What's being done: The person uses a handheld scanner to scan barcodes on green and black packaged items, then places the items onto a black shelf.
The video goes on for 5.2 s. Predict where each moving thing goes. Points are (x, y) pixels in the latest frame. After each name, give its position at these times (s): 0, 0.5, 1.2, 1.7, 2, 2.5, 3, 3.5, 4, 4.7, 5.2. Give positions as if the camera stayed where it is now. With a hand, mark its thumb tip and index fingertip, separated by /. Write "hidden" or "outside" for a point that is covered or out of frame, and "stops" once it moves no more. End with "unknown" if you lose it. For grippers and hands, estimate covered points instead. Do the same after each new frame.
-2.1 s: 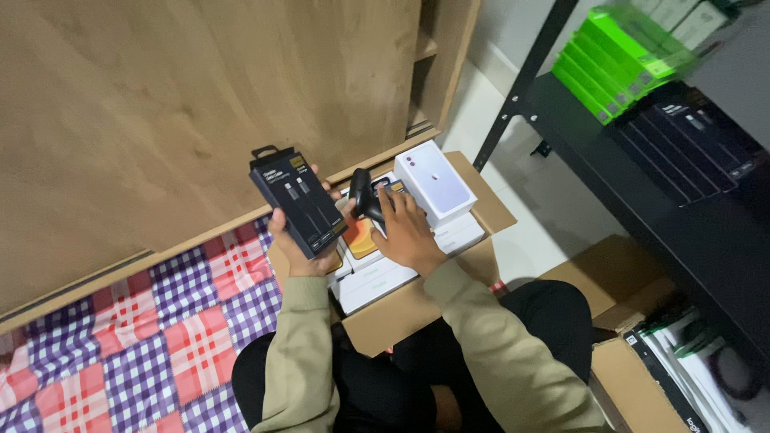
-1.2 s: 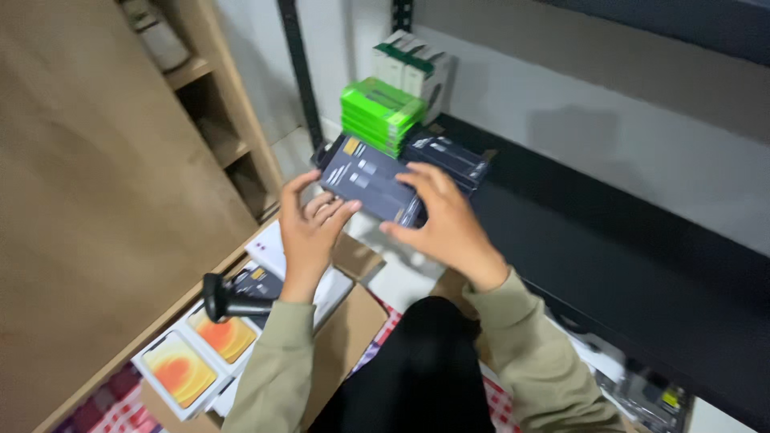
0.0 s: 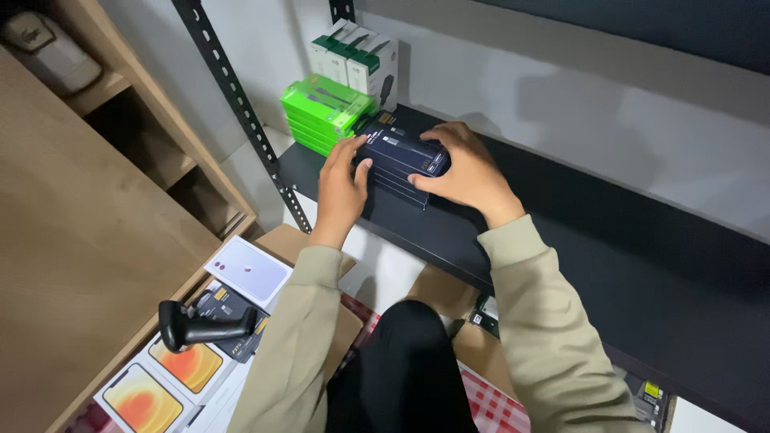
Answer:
black cable package: (402, 147) (380, 155) stops
black cable package: (231, 320) (231, 320) (231, 320) (231, 320) (231, 320) (228, 330) (225, 330) (178, 351) (111, 376) (80, 396) (84, 394)
black handheld barcode scanner: (200, 327) (200, 327) (192, 330) (194, 306) (211, 296) (243, 308) (248, 316) (221, 355) (195, 368) (196, 395) (191, 397)
left hand: (368, 160)/(366, 137) (274, 233)/(267, 210) (191, 361)/(190, 363) (265, 357)/(232, 332) (261, 349)/(251, 337) (249, 344)/(192, 315) (256, 366)/(196, 306) (177, 352)/(156, 334) (59, 411)/(77, 372) outside/(44, 379) outside/(48, 375)
right hand: (414, 184)/(423, 138) (346, 199)/(362, 156) (204, 350)/(197, 314) (194, 329)/(210, 296) (206, 320)/(226, 296) (237, 335)/(254, 311) (251, 342)/(259, 315) (223, 382)/(227, 351) (198, 390)/(218, 384) (198, 415)/(219, 403) (186, 422)/(215, 410)

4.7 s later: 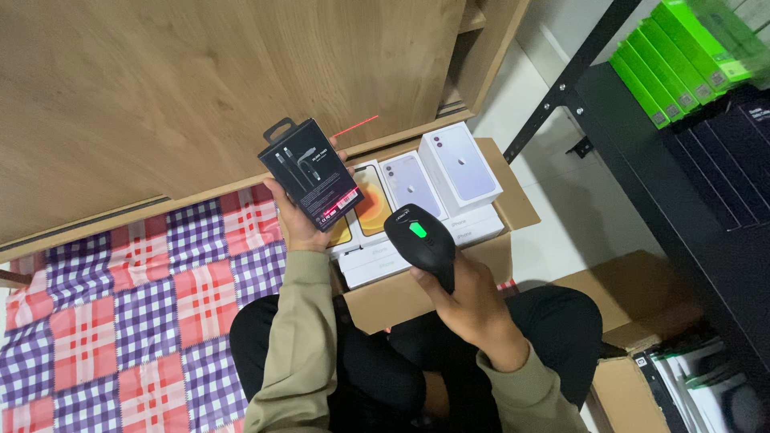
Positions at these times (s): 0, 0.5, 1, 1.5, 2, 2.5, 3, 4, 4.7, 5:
black cable package: (310, 174) (317, 176) (311, 186) (334, 184) (348, 185) (384, 182) (500, 192) outside outside outside
black handheld barcode scanner: (423, 244) (427, 244) (420, 188) (405, 180) (411, 176) (421, 186) stops
stack of black packages: (728, 166) (728, 166) (728, 166) (728, 166) (728, 166) (728, 166) (728, 166) (728, 166) (728, 166) (746, 159)
left hand: (266, 179)/(305, 143) (269, 177)/(312, 142) (280, 174)/(326, 157) (316, 162)/(327, 154) (333, 165)/(338, 156) (365, 174)/(360, 162) (456, 195)/(434, 170) (694, 131)/(724, 98) (677, 149)/(694, 100) (668, 152)/(681, 117)
right hand: (421, 262)/(429, 263) (416, 262)/(431, 267) (419, 215)/(430, 193) (404, 207)/(419, 182) (408, 202)/(424, 178) (423, 190)/(426, 176) (462, 235)/(509, 179) outside outside (724, 224)/outside

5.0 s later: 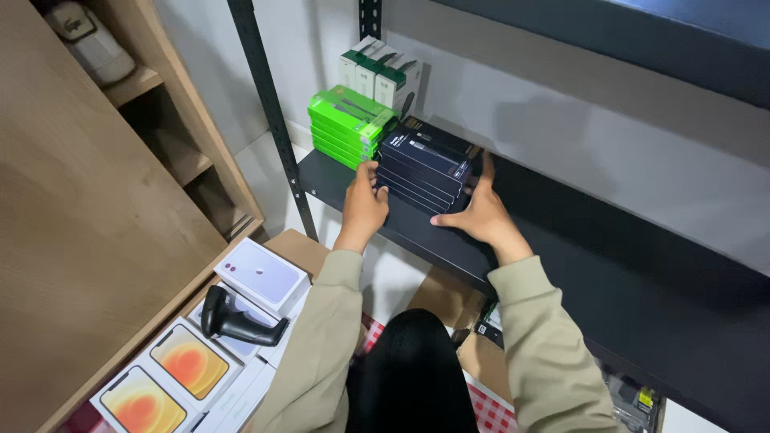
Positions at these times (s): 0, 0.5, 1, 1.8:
black cable package: (428, 150) (439, 159) (428, 93) (348, 56)
stack of black packages: (422, 173) (434, 180) (424, 121) (351, 87)
left hand: (385, 189)/(375, 165) (405, 200)/(387, 173) (386, 156)/(364, 122) (326, 118)/(303, 86)
right hand: (433, 223)/(486, 155) (448, 226)/(492, 171) (439, 185)/(489, 113) (363, 133)/(403, 82)

